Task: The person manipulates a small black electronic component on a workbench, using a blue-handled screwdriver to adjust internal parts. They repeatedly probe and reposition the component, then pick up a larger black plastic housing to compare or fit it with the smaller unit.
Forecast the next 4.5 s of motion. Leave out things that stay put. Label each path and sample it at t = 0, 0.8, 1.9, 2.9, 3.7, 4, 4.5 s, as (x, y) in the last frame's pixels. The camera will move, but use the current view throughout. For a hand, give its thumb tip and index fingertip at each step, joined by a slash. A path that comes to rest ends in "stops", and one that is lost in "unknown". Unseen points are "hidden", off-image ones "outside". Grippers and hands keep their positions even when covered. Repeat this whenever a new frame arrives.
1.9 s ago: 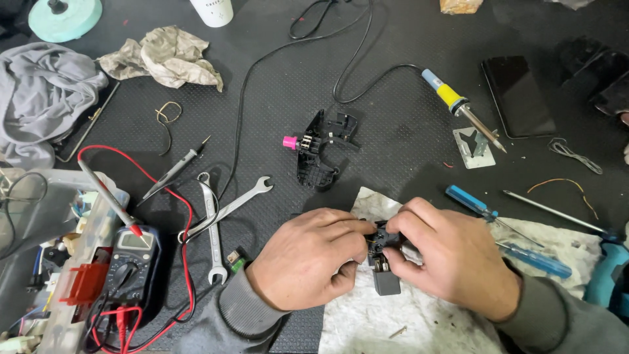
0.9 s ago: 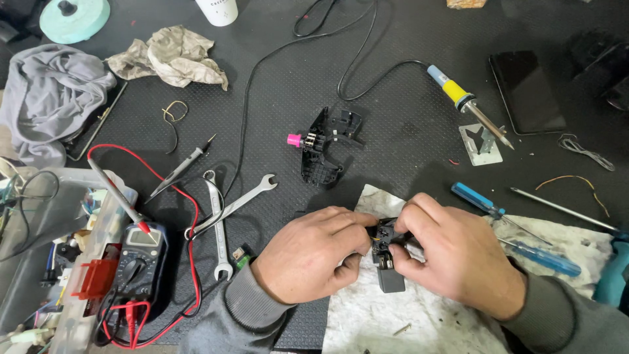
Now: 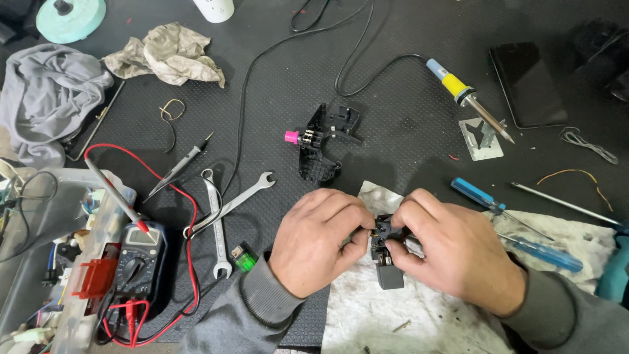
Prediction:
black switch assembly with stalks: (386, 245) (384, 247) (384, 248) (387, 249) (389, 248) (401, 241) (413, 238)
left hand: (364, 234)/(365, 223) (369, 239)/(372, 228) (372, 242)/(379, 226) (367, 250)/(381, 231) (369, 239)/(372, 220) (378, 234)/(379, 218) (380, 235)/(383, 219)
right hand: (390, 248)/(403, 228) (391, 250)/(403, 230) (394, 247)/(395, 228) (396, 248)/(396, 225) (392, 248)/(394, 229) (419, 242)/(425, 223) (528, 226)/(533, 211)

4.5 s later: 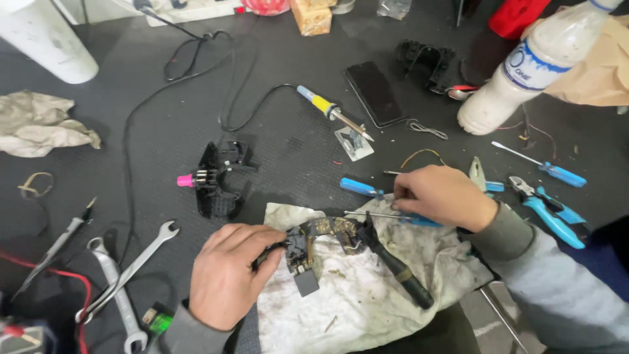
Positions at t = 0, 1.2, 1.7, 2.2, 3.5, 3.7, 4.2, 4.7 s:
black switch assembly with stalks: (307, 246) (280, 252) stops
blue-handled flat screwdriver: (372, 192) (337, 219) (340, 235) (340, 237) (336, 242) (337, 244) stops
left hand: (279, 253)/(277, 238) (268, 251)/(267, 238) (265, 250)/(265, 240) (268, 249)/(263, 239) (268, 248)/(265, 242) stops
right hand: (396, 209)/(398, 196) (304, 241)/(297, 240) (306, 249)/(298, 240) (306, 251)/(299, 242) (302, 255)/(296, 246) (304, 255)/(298, 247) (303, 255)/(300, 246) (301, 258)/(302, 250)

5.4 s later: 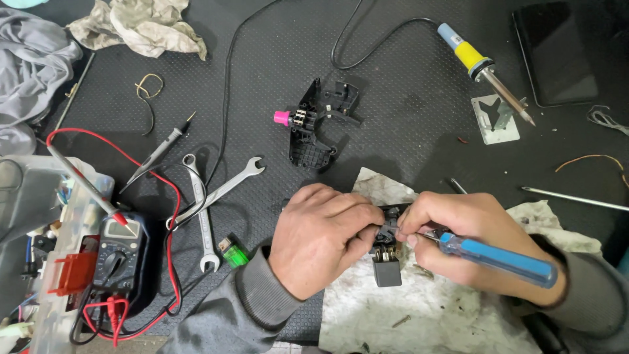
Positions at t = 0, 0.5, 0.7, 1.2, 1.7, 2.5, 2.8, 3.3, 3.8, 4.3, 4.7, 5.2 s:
black switch assembly with stalks: (385, 238) (386, 237) (385, 236) (385, 238) (383, 238) (384, 238) (385, 238) (384, 237) (389, 242) (396, 247) stops
blue-handled flat screwdriver: (466, 249) (462, 249) (463, 251) (462, 254) (457, 248) (452, 238) (454, 242) (456, 239) (462, 245) (512, 250) (506, 243) (437, 179)
left hand: (373, 232)/(376, 221) (374, 230)/(375, 218) (373, 230)/(375, 219) (371, 233)/(372, 223) (372, 230)/(371, 222) (372, 232)/(374, 223) (372, 233)/(374, 224) (371, 234)/(374, 222) (374, 232)/(375, 220) (382, 319)/(399, 300) (404, 353)/(403, 345) (373, 322)/(372, 314)
right hand: (414, 247)/(406, 235) (410, 249)/(406, 235) (412, 249)/(406, 236) (412, 251)/(406, 238) (406, 248)/(402, 235) (404, 241)/(401, 233) (408, 242)/(404, 235) (409, 246)/(406, 241) (420, 248)/(412, 242) (447, 243)/(448, 235) (452, 240)/(451, 230) (462, 206)/(473, 186)

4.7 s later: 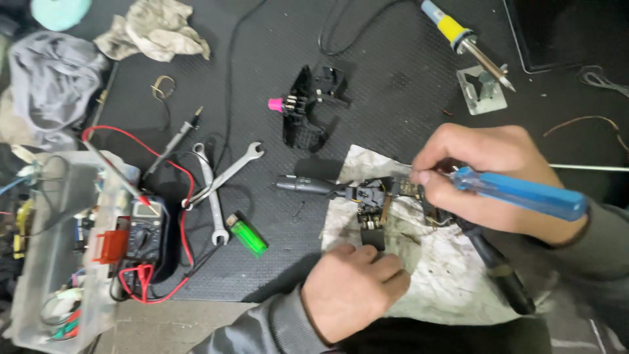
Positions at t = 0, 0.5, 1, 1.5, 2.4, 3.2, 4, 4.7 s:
black switch assembly with stalks: (375, 200) (375, 200) (361, 199) (367, 191) (369, 192) (361, 189) (356, 192) (353, 188)
blue-handled flat screwdriver: (478, 182) (420, 135) (402, 131) stops
left hand: (390, 295)/(389, 288) (355, 263)/(353, 255) (356, 187)/(350, 177) (350, 199)/(352, 171) (354, 194)/(353, 171) (348, 198)/(343, 164) (340, 195)/(328, 181) (342, 198)/(337, 169)
right hand: (420, 181)/(420, 172) (441, 156)/(452, 136) (389, 199)/(385, 177) (400, 187)/(400, 174) (415, 207)/(383, 192) (385, 178)/(374, 166) (373, 190)/(363, 180) (387, 177)/(376, 163)

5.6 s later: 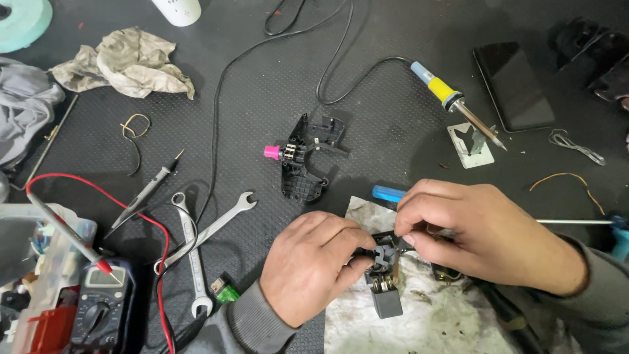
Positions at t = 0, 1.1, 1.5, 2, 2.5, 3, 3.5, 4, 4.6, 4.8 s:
black switch assembly with stalks: (384, 261) (367, 256) (385, 250) (385, 249) (398, 259) (406, 270) (418, 269) (414, 277) (410, 284) (408, 286)
left hand: (367, 264)/(366, 244) (334, 251)/(329, 225) (334, 241)/(330, 233) (331, 251)/(328, 238) (369, 268)/(372, 246) (379, 277)/(384, 255) (384, 277)/(389, 257) (391, 279)/(394, 265) (395, 292)/(396, 269) (406, 299)/(400, 272)
right hand: (414, 245)/(407, 232) (423, 253)/(416, 243) (431, 239)/(426, 231) (426, 232)/(420, 226) (440, 230)/(433, 221) (442, 239)/(436, 231) (440, 231)/(433, 229) (419, 273)/(403, 265) (407, 262)/(390, 263) (403, 264)/(386, 269)

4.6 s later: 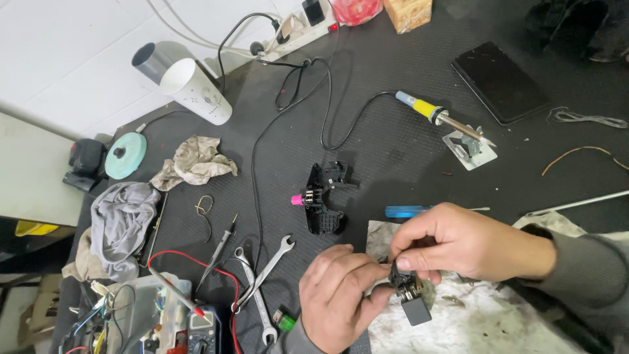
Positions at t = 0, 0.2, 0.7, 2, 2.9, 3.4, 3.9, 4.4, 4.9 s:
black switch assembly with stalks: (405, 281) (403, 284) (398, 281) (400, 275) (397, 275) (395, 276) (394, 278) (388, 278) (385, 278)
left hand: (391, 290)/(380, 269) (400, 294)/(383, 271) (386, 288)/(376, 268) (380, 287)/(380, 263) (385, 290)/(379, 258) (382, 285)/(377, 266) (378, 284)/(375, 264) (367, 285)/(362, 265) (369, 287)/(366, 259)
right hand: (402, 264)/(394, 268) (399, 267)/(392, 274) (402, 270)/(398, 273) (405, 249)/(401, 249) (408, 254)/(403, 251) (418, 276)/(404, 269) (426, 289)/(396, 278) (431, 283)/(395, 278) (433, 285)/(398, 276)

